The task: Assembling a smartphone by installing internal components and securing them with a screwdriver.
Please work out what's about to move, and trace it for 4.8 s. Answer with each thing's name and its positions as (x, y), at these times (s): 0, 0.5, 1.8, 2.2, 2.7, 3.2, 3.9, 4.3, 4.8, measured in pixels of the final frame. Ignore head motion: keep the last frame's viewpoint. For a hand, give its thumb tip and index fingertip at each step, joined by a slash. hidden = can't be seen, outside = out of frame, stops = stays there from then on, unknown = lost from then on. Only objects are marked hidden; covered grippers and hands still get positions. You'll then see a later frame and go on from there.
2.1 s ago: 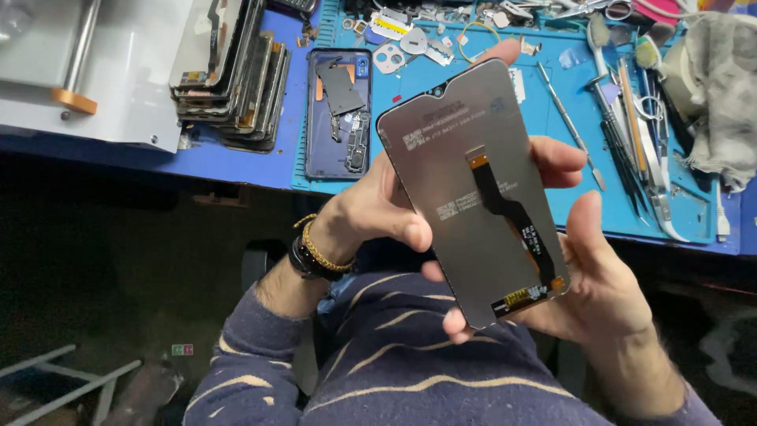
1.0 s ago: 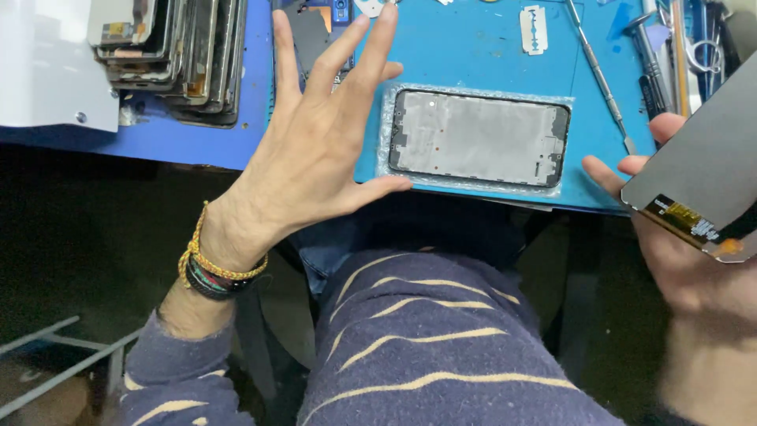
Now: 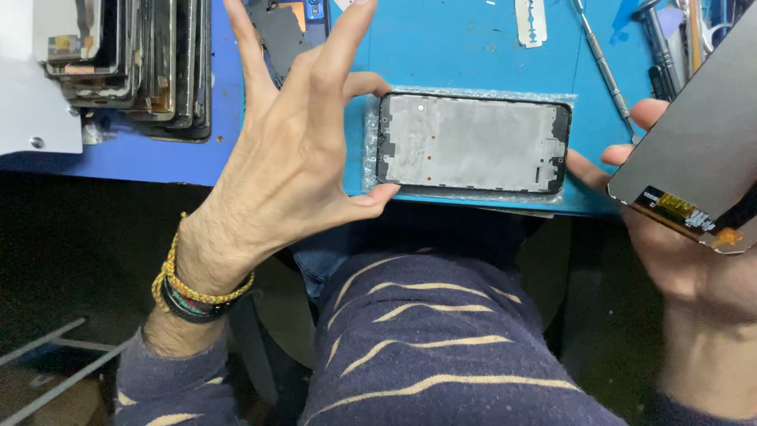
phone display panel with flex cable: (704, 148) (724, 143) outside outside outside (728, 70) (690, 34) (634, 1) (655, 9)
phone chassis with battery and boards: (473, 143) (484, 146) (433, 71) (439, 57) (447, 59) (455, 59) (493, 48) (490, 44) (476, 39)
left hand: (391, 187)/(357, 27) (427, 204)/(276, 29) (450, 174)/outside (434, 173)/outside (447, 178)/outside (476, 190)/outside (532, 172)/outside (530, 152)/outside (514, 153)/outside
right hand: outside/(684, 100) outside/(687, 109) outside (749, 165)/outside (699, 205)/outside (678, 211)/(755, 38) (663, 183)/outside (649, 162)/outside (657, 168)/outside

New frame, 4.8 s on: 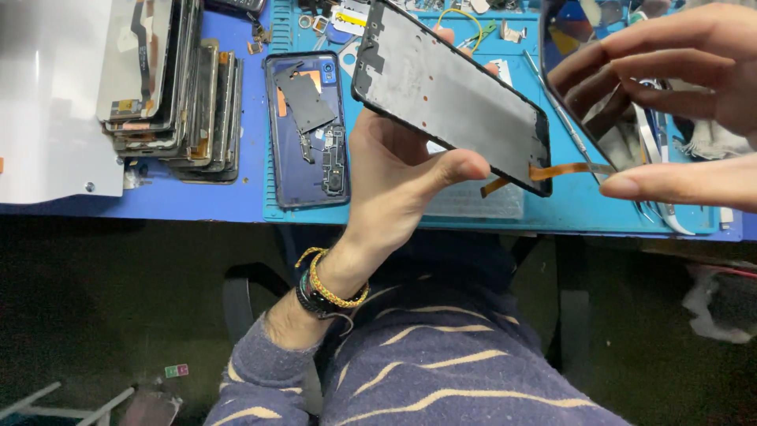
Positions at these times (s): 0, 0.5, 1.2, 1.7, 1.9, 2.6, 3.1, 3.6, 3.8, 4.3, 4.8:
phone display panel with flex cable: (580, 71) (541, 70) (498, 79) (484, 77) (486, 80) (472, 87) (469, 88) (466, 92) (465, 92) (435, 87) (428, 82)
phone chassis with battery and boards: (453, 95) (461, 99) (451, 97) (447, 104) (450, 110) (448, 118) (450, 120) (445, 120) (445, 121) (412, 109) (426, 123)
left hand: (488, 169)/(443, 52) (493, 171)/(449, 61) (487, 155)/(454, 78) (483, 157)/(458, 82) (483, 163)/(455, 69) (488, 164)/(450, 62) (490, 161)/(458, 73) (484, 158)/(454, 69) (484, 156)/(452, 67) (433, 119)/(434, 61) (396, 103)/(433, 55)
right hand: (607, 184)/(617, 54) (576, 176)/(581, 47) (538, 166)/(511, 73) (525, 178)/(513, 55) (525, 179)/(513, 59) (515, 182)/(503, 62) (509, 181)/(493, 64) (512, 177)/(491, 63) (514, 176)/(489, 61) (534, 169)/(537, 30) (542, 139)/(544, 133)

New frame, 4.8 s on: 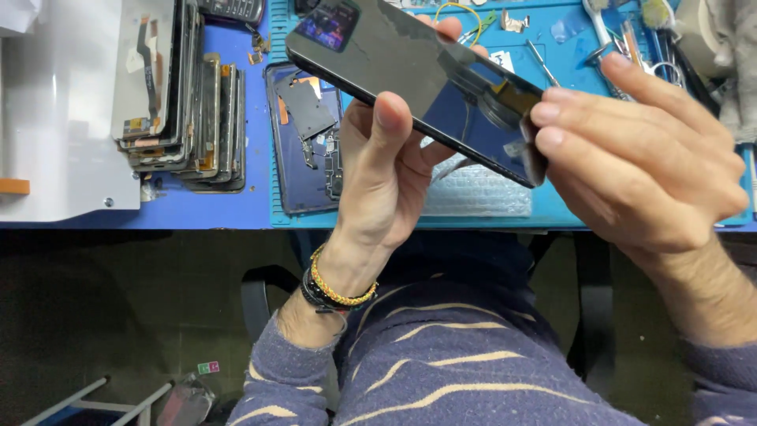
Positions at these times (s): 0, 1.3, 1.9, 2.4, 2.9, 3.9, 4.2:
phone display panel with flex cable: (420, 80) (441, 88) (442, 94) (448, 107) (434, 100) (436, 98) (412, 99)
phone chassis with battery and boards: (420, 124) (429, 125) (433, 130) (432, 145) (425, 145) (424, 141) (391, 136)
left hand: (384, 107)/(427, 50) (494, 177)/(470, 78) (497, 185)/(461, 70) (491, 205)/(458, 75) (495, 203)/(395, 21) (482, 205)/(388, 5) (472, 194)/(360, 8)
right hand: (545, 135)/(545, 130) (489, 318)/(459, 119) (455, 315)/(444, 118) (496, 307)/(510, 78) (430, 333)/(441, 101) (458, 245)/(436, 102) (461, 284)/(423, 69)

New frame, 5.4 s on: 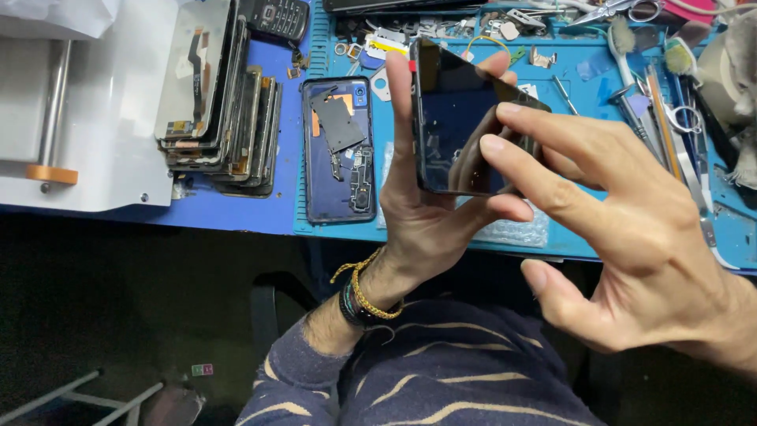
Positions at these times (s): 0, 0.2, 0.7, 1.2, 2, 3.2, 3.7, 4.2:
phone display panel with flex cable: (473, 124) (477, 123) (481, 139) (488, 138) (475, 126) (461, 110) (460, 101) (458, 102)
phone chassis with battery and boards: (422, 130) (425, 129) (441, 154) (457, 158) (422, 135) (392, 123) (384, 112) (391, 115)
left hand: (524, 218)/(385, 70) (530, 214)/(391, 76) (427, 158)/(423, 62) (422, 135)/(457, 73) (527, 204)/(395, 89) (512, 179)/(339, 76) (501, 162)/(333, 60) (513, 160)/(347, 54)
right hand: (526, 267)/(497, 145) (534, 269)/(508, 146) (491, 362)/(483, 162) (488, 339)/(480, 175) (570, 266)/(557, 126) (422, 279)/(434, 101) (426, 269)/(434, 84) (427, 275)/(440, 93)

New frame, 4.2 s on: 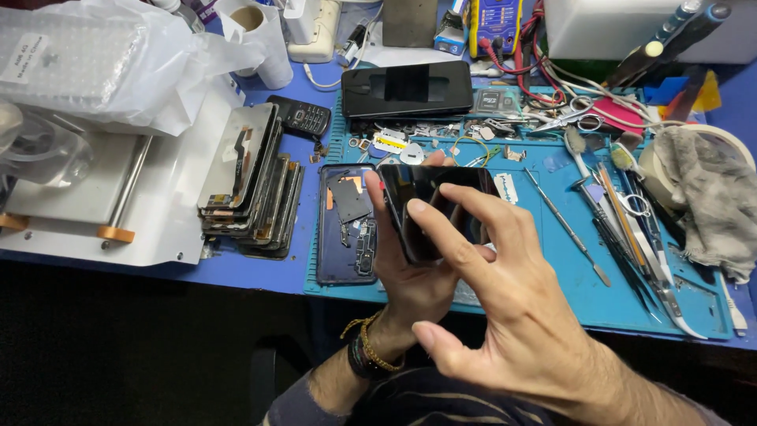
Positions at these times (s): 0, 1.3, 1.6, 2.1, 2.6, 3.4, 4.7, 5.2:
phone chassis with battery and boards: (394, 219) (495, 227) (473, 214) (495, 221) (517, 276) (493, 285) stops
left hand: (484, 248)/(365, 180) (461, 242)/(460, 246) (453, 243)/(443, 256) (455, 289)/(464, 277) (397, 335)/(368, 247) (427, 328)/(400, 226) (428, 329)/(412, 241) (431, 332)/(412, 233)
right hand: (423, 333)/(422, 208) (537, 196)/(504, 159) (540, 205)/(503, 168) (539, 225)/(530, 207) (537, 263)/(532, 246) (502, 275)/(505, 263) (506, 277)/(502, 255) (503, 267)/(507, 239)

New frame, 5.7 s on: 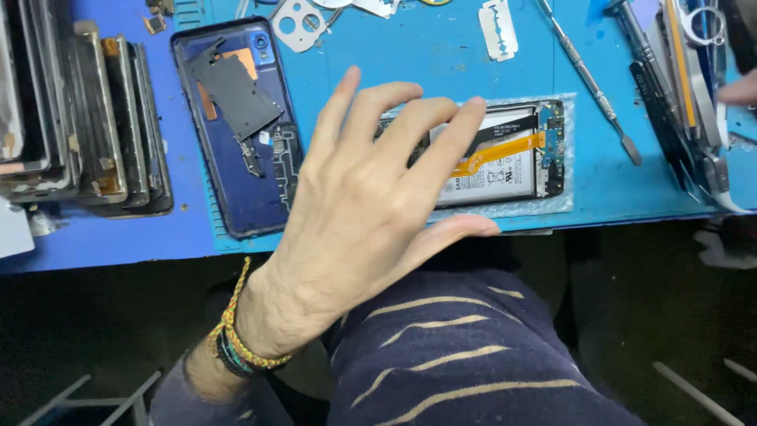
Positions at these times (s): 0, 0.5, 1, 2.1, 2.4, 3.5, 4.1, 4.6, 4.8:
phone chassis with battery and boards: (485, 156) (490, 168) (491, 172) (466, 179) (463, 185) stops
curved silver tweezers: (714, 166) (724, 202) (682, 215) hidden hidden hidden hidden hidden hidden
left hand: (485, 232)/(469, 99) (493, 223)/(497, 118) (499, 220)/(501, 119) (385, 242)/(346, 188) (408, 242)/(379, 188) (425, 260)/(391, 189) (420, 261)/(390, 194) (428, 258)/(393, 187) (434, 263)/(397, 187)
right hand: (691, 139)/(685, 119) (682, 215)/(694, 202) (659, 240)/(674, 215) (502, 167)/(489, 140) (522, 178)/(503, 159) (531, 182)/(498, 161) (510, 209)/(486, 174) (511, 186)/(487, 156) (520, 181)/(494, 152)

